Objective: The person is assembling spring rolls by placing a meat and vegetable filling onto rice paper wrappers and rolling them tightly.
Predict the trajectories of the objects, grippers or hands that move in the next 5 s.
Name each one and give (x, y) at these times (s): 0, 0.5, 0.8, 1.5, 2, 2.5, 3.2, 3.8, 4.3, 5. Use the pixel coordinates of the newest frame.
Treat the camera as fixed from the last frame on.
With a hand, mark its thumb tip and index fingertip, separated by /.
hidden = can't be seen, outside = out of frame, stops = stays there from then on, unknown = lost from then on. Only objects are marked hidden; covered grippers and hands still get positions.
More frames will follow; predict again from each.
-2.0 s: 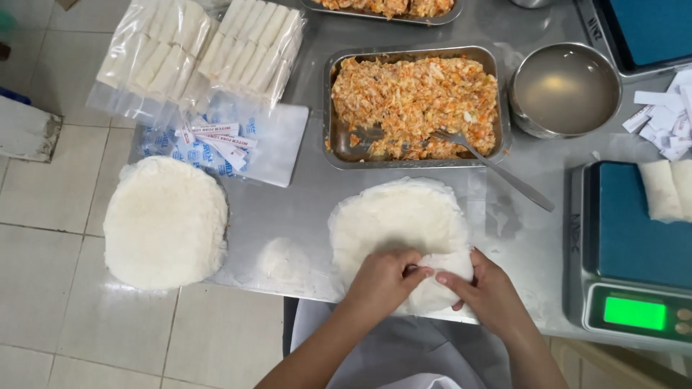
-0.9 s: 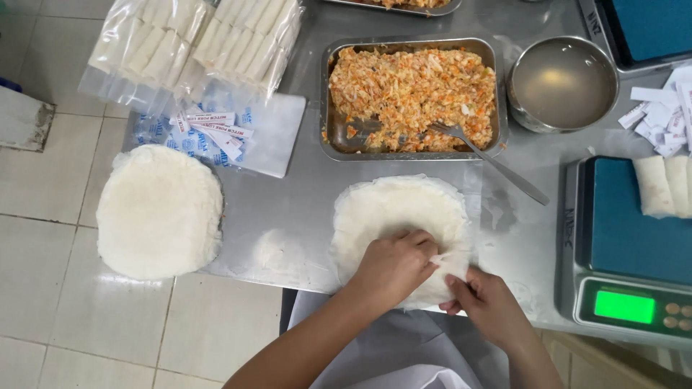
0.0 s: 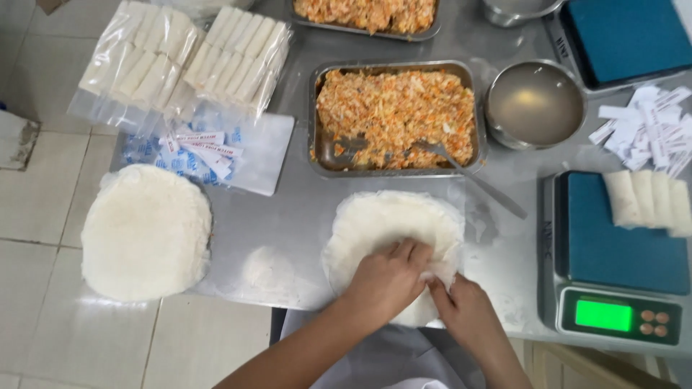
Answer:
thin stack of round wrappers: (394, 253) (396, 252) (402, 249) (402, 249) (387, 258) (382, 265) (165, 264) (159, 255) stops
left hand: (416, 274)/(417, 260) (429, 274)/(432, 262) (443, 288)/(433, 246) (395, 266)/(385, 280) (401, 253)/(402, 249) (393, 250)/(393, 240) (104, 259)/(97, 247) (415, 315)/(410, 303) (400, 301)/(404, 298) (389, 273)/(384, 286)
right hand: (432, 281)/(437, 293) (441, 287)/(434, 284) (457, 273)/(454, 270) (453, 287)/(465, 268) (444, 268)/(450, 248) (431, 251)/(432, 250) (416, 221)/(430, 240) (455, 304)/(451, 282) (428, 302)/(437, 273) (431, 287)/(425, 279)

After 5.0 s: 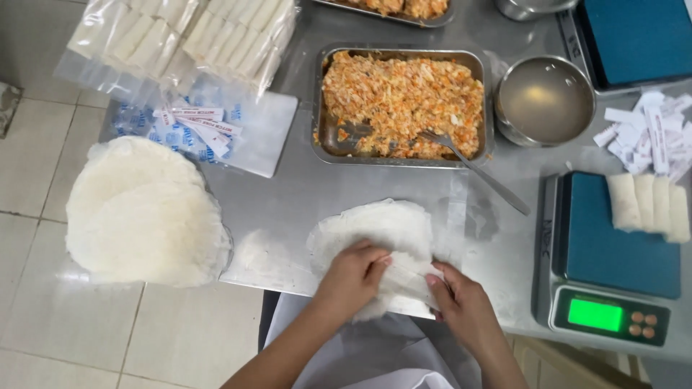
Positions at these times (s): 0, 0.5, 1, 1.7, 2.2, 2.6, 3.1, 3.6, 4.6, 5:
metal fork: (476, 170) (476, 170) (476, 170) (476, 170) (476, 170) (476, 170) (476, 170) (476, 170) (435, 152) (398, 152)
spring roll wrapper: (371, 240) (363, 244) (368, 233) (406, 252) (417, 263) (400, 253) (385, 265) (388, 240) (370, 225) (370, 225)
spring roll wrapper: (398, 278) (385, 282) (385, 279) (388, 259) (374, 264) (271, 259) (167, 235) (167, 235) hidden hidden
left hand: (389, 260)/(384, 273) (382, 260)/(381, 258) (382, 261)/(380, 251) (391, 227)/(387, 234) (349, 223)/(347, 228) (201, 231)/(203, 244) (254, 232)/(236, 169) (357, 313)/(366, 275) (333, 187)/(332, 191) (318, 150)/(318, 140)
right hand: (430, 277)/(424, 269) (426, 270)/(418, 266) (421, 254)/(420, 255) (422, 243)/(433, 262) (447, 230)/(440, 242) (464, 222)/(456, 231) (420, 224)/(409, 224) (514, 205)/(516, 198) (473, 189)/(453, 159) (445, 169)/(419, 151)

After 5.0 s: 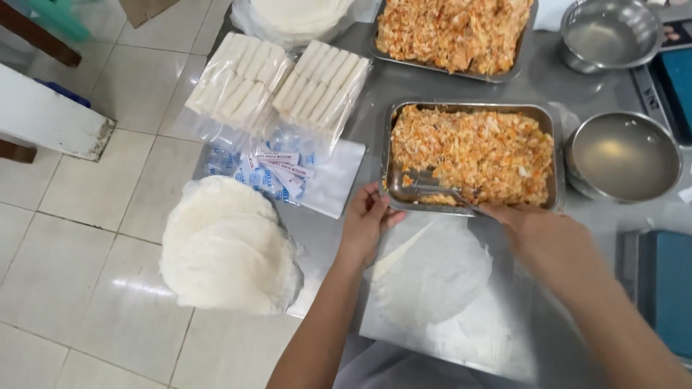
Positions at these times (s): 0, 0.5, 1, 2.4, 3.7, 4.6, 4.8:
metal fork: (465, 202) (462, 223) (477, 310) (493, 310) (561, 237) stops
left hand: (385, 196)/(383, 185) (372, 203)/(365, 189) (414, 325)/(410, 319) (407, 322)/(413, 322) (423, 300)/(422, 288) (421, 295)/(418, 278) (415, 312)/(416, 302)
right hand: (515, 221)/(487, 201) (503, 252)/(474, 224) (531, 338)/(491, 311) (539, 341)/(511, 316) (430, 310)/(424, 294) (429, 304)/(424, 288) (427, 317)/(431, 311)

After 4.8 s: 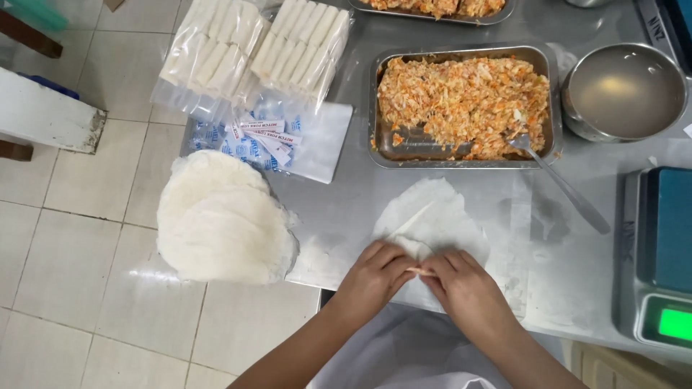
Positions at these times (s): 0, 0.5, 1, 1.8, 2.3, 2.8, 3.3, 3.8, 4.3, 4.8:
spring roll wrapper: (428, 238) (427, 228) (446, 229) (432, 226) (441, 271) (440, 245) (441, 228) (447, 227) (448, 272) outside
left hand: (412, 270)/(412, 260) (375, 253)/(383, 242) (415, 252)/(448, 253) (418, 257)/(435, 248) (432, 303)/(444, 292) (430, 272)/(429, 266) (434, 251)/(430, 249) (429, 231)/(439, 221) (451, 262)/(433, 252) (292, 243)/(281, 232)
right hand: (424, 275)/(428, 268) (402, 253)/(393, 247) (479, 270)/(481, 258) (589, 152)/(615, 124) (452, 265)/(438, 210) (446, 280)/(444, 265) (437, 263)/(439, 251) (472, 243)/(457, 224) (448, 284)/(444, 256) outside

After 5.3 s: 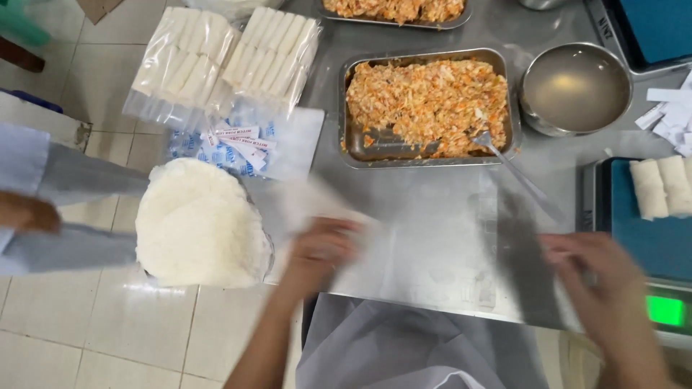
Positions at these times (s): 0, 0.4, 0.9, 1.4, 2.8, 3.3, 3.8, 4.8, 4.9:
metal fork: (516, 174) (516, 174) (516, 174) (516, 174) (426, 238) (450, 251) (457, 146) (486, 159) (486, 159)
spring roll wrapper: (319, 221) (424, 221) (421, 205) (420, 227) (388, 214) (386, 221) (393, 210) (384, 214) (392, 213)
left hand: (342, 256)/(343, 253) (431, 283)/(427, 276) (353, 212)/(352, 214) (387, 245)/(393, 231) (375, 264)/(368, 245) (382, 272)/(379, 272) (381, 224)/(379, 219) (355, 243)/(364, 237) (370, 243)/(377, 241)
right hand: (557, 257)/(549, 240) (489, 285)/(485, 261) (467, 200)/(481, 194) (528, 198)/(532, 161) (471, 259)/(442, 233) (506, 282)/(469, 260) (477, 173)/(457, 162) (370, 243)/(357, 221) (375, 245)/(367, 200)

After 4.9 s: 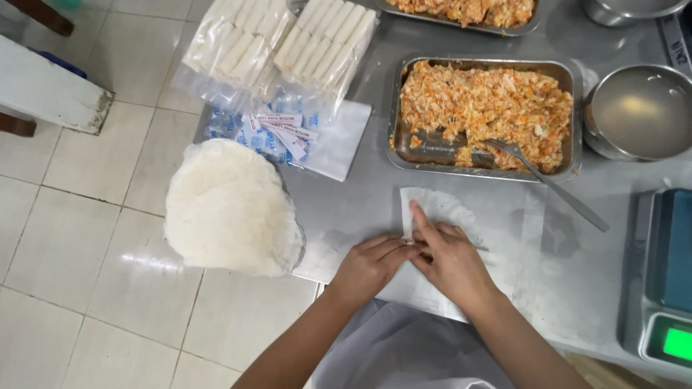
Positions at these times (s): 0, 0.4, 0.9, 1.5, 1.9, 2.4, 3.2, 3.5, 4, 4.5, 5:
thin stack of round wrappers: (234, 221) (234, 221) (234, 221) (234, 221) (234, 221) (234, 221) (234, 221) (234, 221) (234, 221) (227, 224) (437, 258)
spring roll wrapper: (436, 223) (446, 228) (432, 221) (436, 257) (437, 247) (440, 239) (446, 230) (446, 225) outside outside outside
left hand: (411, 251)/(419, 249) (424, 250)/(452, 249) (434, 259)/(439, 250) (425, 287)/(438, 282) (433, 282)/(434, 267) (431, 257)/(429, 249) (434, 228)/(438, 223) (443, 236)/(447, 214) (468, 267)/(466, 258) (271, 242)/(272, 239) (449, 260)/(458, 254)
right hand: (411, 252)/(410, 206) (484, 268)/(490, 259) (489, 236)/(503, 190) (450, 279)/(437, 222) (439, 293)/(443, 270) (441, 266)/(440, 250) (466, 243)/(457, 231) (453, 238)/(451, 215) (681, 256)/outside (591, 296)/(565, 299) (517, 297)/(492, 278)

